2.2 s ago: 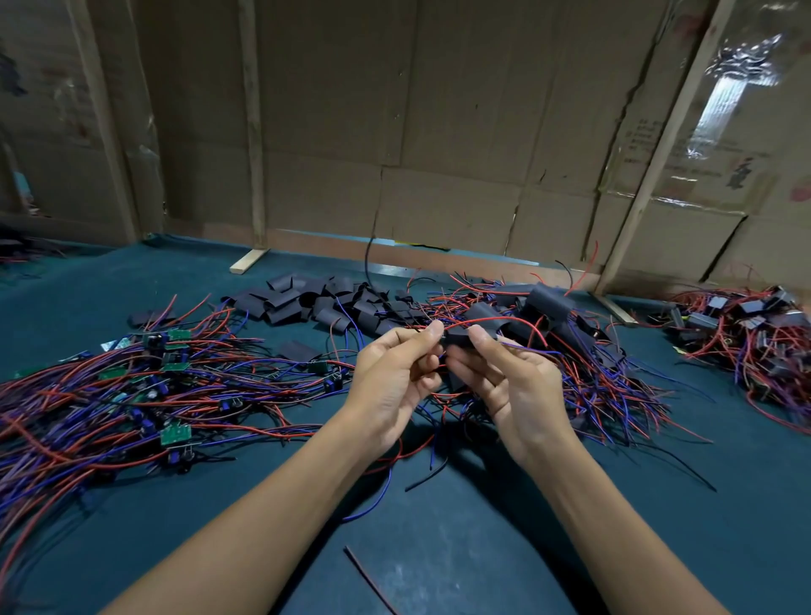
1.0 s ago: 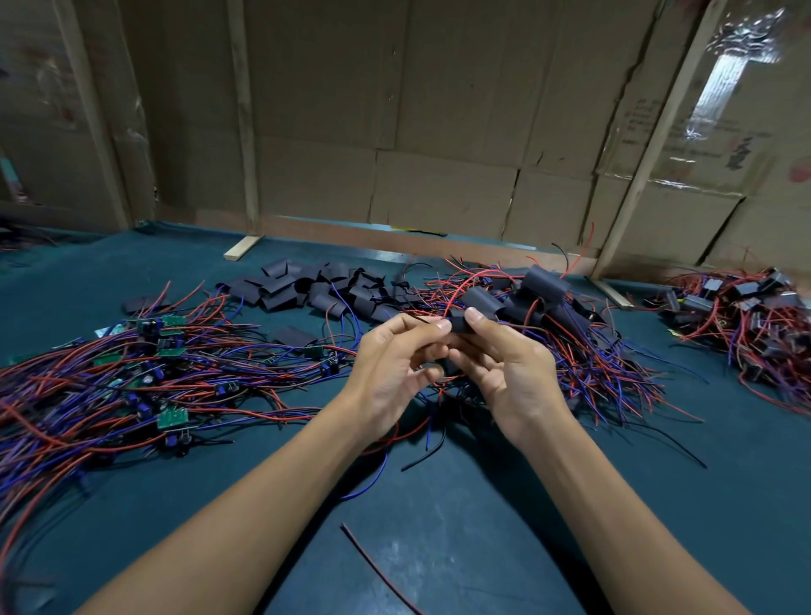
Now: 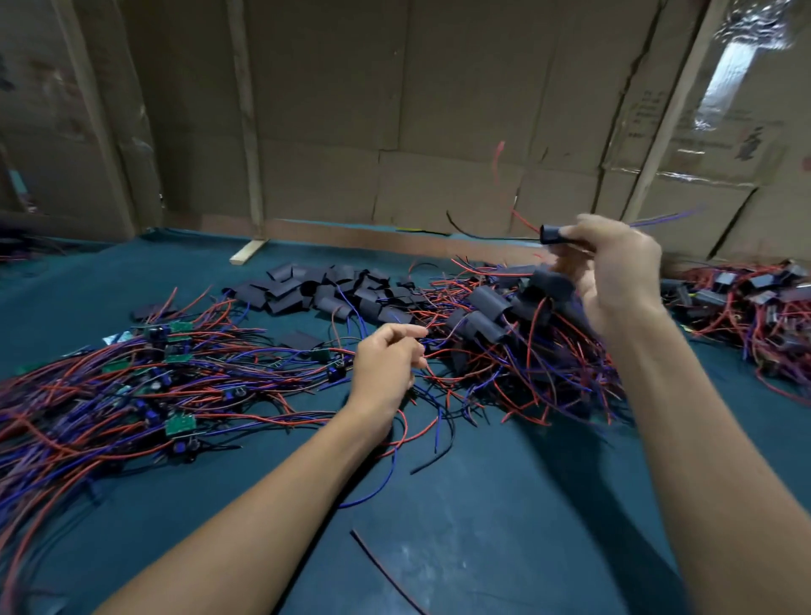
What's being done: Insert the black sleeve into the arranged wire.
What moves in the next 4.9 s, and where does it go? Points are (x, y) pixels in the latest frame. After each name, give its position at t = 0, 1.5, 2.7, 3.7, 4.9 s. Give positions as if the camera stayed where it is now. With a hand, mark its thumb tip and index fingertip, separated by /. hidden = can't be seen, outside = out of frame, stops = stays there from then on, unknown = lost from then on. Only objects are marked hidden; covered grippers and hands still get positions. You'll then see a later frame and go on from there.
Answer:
black sleeve: (553, 235) (551, 274) stops
small circuit board with wires: (336, 368) (370, 336) (454, 344) (461, 351) (480, 334)
left hand: (410, 355)/(426, 338) (353, 321)/(364, 296) (461, 363)/(430, 258) (456, 375)/(449, 321) (379, 315)/(395, 309)
right hand: (565, 236)/(572, 227) (471, 342)/(465, 331) (462, 313)/(439, 331) (456, 320)/(435, 317) (482, 304)/(469, 318)

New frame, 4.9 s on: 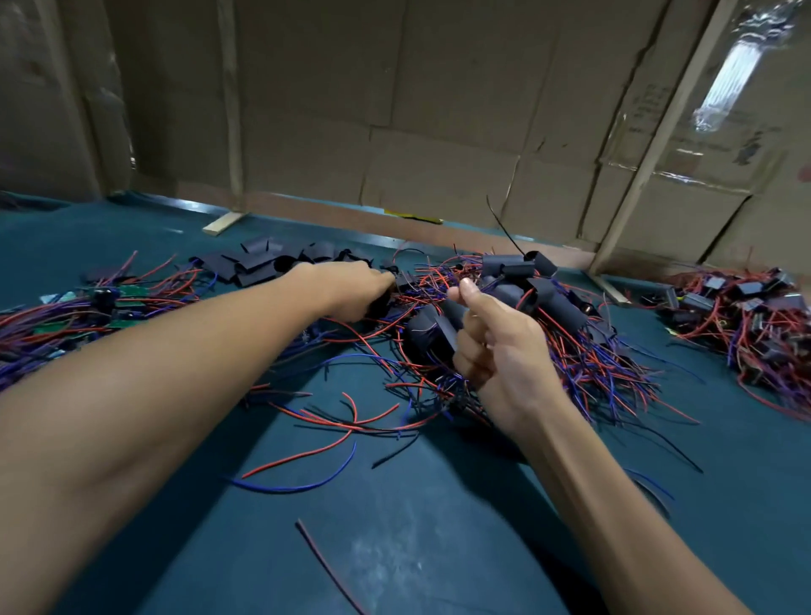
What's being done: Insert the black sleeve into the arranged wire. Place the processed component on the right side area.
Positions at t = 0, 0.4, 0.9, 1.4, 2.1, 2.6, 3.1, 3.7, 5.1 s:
small circuit board with wires: (454, 311) (459, 305) (425, 322) (428, 327) (422, 332) (480, 293) (448, 296) (408, 308) (419, 326)
black sleeve: (381, 297) (377, 266) (390, 308) (413, 324) (347, 280) (359, 288) (368, 298) (397, 314) (414, 327)
left hand: (355, 296)/(373, 291) (379, 276)/(369, 264) (424, 317)/(384, 320) (409, 329)/(400, 326) (362, 263)/(343, 280) (373, 272)/(346, 290) (371, 291)/(350, 295) (402, 304)/(384, 305) (416, 339)/(430, 306)
right hand: (462, 284)/(446, 297) (465, 285)/(452, 298) (432, 302)/(424, 324) (410, 332)/(430, 325) (410, 355)/(421, 318) (469, 318)/(469, 289) (447, 310)/(447, 286) (420, 322)/(423, 309) (420, 326)/(432, 306)

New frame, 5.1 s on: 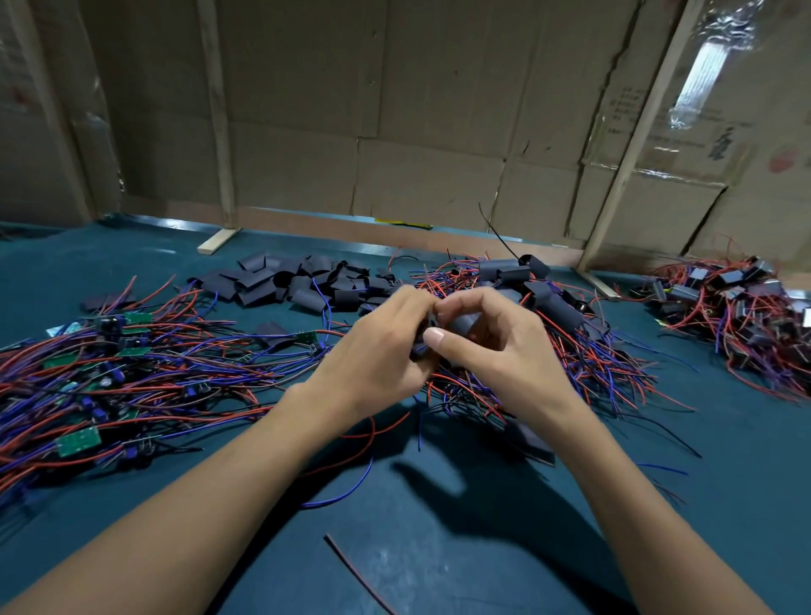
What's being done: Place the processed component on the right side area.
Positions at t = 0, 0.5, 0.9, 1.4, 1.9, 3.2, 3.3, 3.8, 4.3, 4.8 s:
small circuit board with wires: (427, 336) (529, 311) hidden hidden hidden hidden hidden hidden hidden hidden
black sleeve: (422, 337) (528, 311) (535, 374) hidden hidden hidden hidden hidden hidden hidden
small circuit board with wires: hidden hidden (345, 340) (410, 321) (450, 333) (511, 270) (513, 270) (533, 268) stops
black sleeve: hidden hidden hidden hidden hidden hidden (314, 286) (361, 291) (377, 300) (387, 309)
left hand: (423, 348)/(435, 316) (348, 328)/(366, 292) (343, 331)/(337, 331) (408, 278)/(397, 244) (419, 343)/(472, 271) (296, 314)/(293, 279) (315, 300)/(317, 272) (349, 280)/(356, 286) (361, 280)/(383, 302) (381, 294)/(392, 312)
right hand: (430, 337)/(439, 316) (552, 291)/(555, 284) (560, 331)/(544, 325) (443, 337)/(437, 336) (442, 325)/(444, 319) (515, 274)/(498, 271) (517, 275)/(502, 271) (536, 269)/(524, 265) (542, 265)/(530, 270) (535, 267)/(524, 272)

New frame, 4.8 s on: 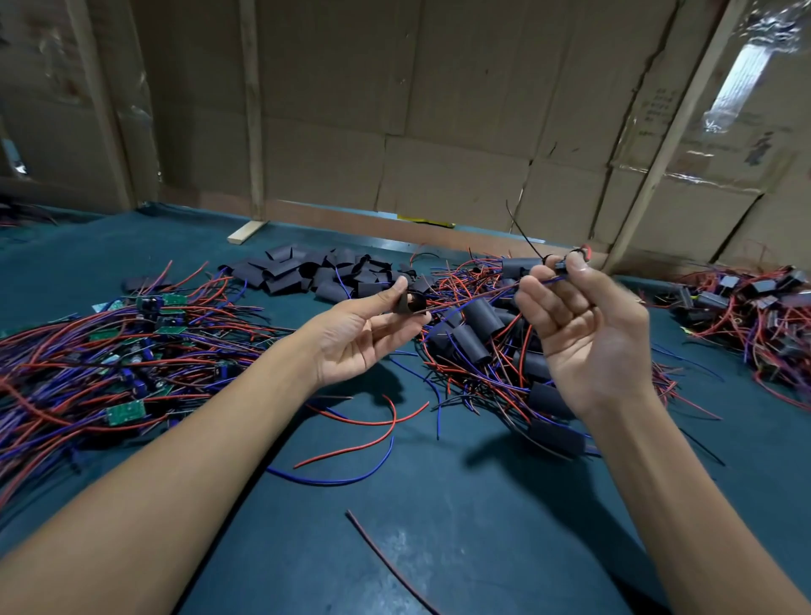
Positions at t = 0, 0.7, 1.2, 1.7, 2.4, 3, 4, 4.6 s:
small circuit board with wires: (563, 265) (556, 264) (562, 266) (544, 268) (492, 291) (487, 291) (572, 298) (597, 349)
black sleeve: (412, 301) (412, 310) (413, 316) (414, 310) (458, 285) (455, 285) (567, 301) (595, 350)
left hand: (407, 286)/(417, 303) (411, 289)/(421, 309) (417, 292)/(424, 314) (418, 290)/(426, 310) (448, 274)/(461, 270) (444, 282)/(457, 277) (362, 315)/(367, 290) (367, 324)/(359, 327)
right hand: (563, 264)/(552, 268) (559, 264)/(550, 262) (567, 262)/(558, 261) (535, 281)/(525, 274) (487, 304)/(497, 292) (480, 309)/(482, 301) (595, 273)/(597, 285) (626, 271)/(669, 259)

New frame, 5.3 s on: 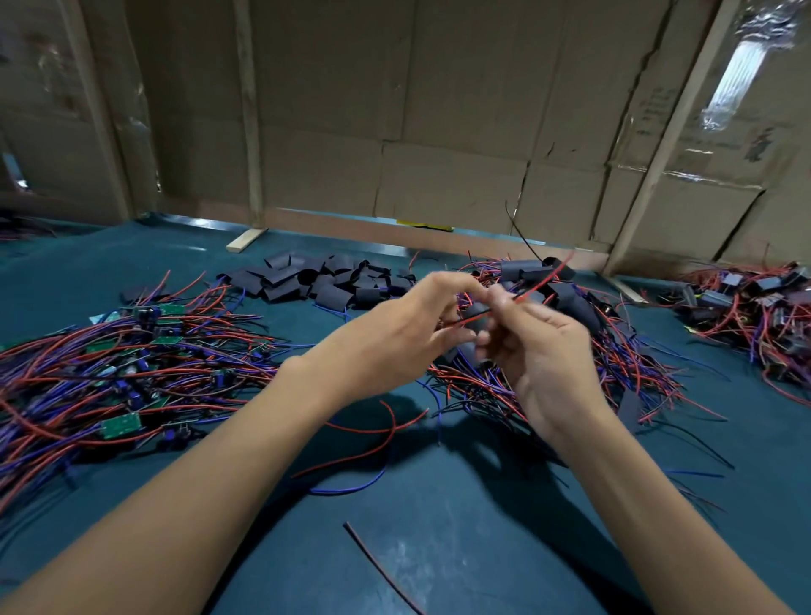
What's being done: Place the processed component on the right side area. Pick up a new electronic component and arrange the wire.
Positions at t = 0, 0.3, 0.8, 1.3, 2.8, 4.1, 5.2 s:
small circuit board with wires: (479, 313) (458, 299) (462, 328) (490, 302) (529, 241) (535, 227) (547, 214)
black sleeve: hidden hidden hidden hidden (414, 316) (431, 333) (429, 336)
left hand: (467, 331)/(478, 286) (435, 317)/(442, 279) (445, 340)/(443, 328) (315, 309)/(343, 299) (424, 327)/(415, 321) (449, 346)/(434, 336) (452, 345)/(428, 341)
right hand: (492, 294)/(473, 303) (510, 291)/(495, 290) (467, 319)/(472, 314) (494, 300)/(502, 286) (532, 239)/(523, 218) (539, 222)/(533, 199) (551, 217)/(547, 183)

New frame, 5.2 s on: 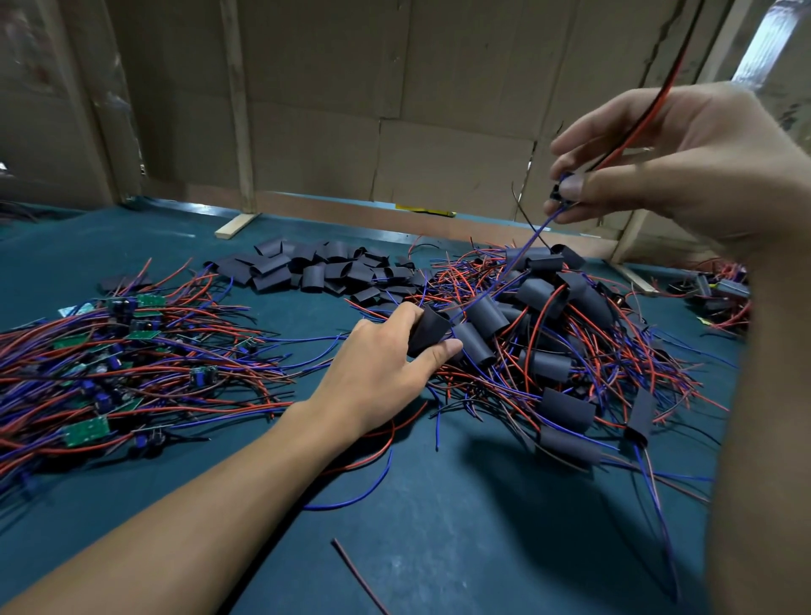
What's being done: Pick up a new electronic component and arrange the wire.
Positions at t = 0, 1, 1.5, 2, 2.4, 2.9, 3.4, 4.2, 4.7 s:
small circuit board with wires: (563, 193) (407, 254) (419, 274) (509, 359) (565, 411) (565, 411) hidden hidden hidden
black sleeve: (428, 330) (398, 280) (408, 286) (493, 351) (561, 404) stops
black sleeve: hidden hidden hidden hidden hidden (345, 268) (364, 221) (364, 227) (355, 222)
left hand: (454, 340)/(428, 334) (413, 294)/(384, 267) (426, 301)/(408, 265) unknown
right hand: (568, 196)/(564, 157) (416, 261)/(417, 250) (429, 276)/(420, 268) unknown

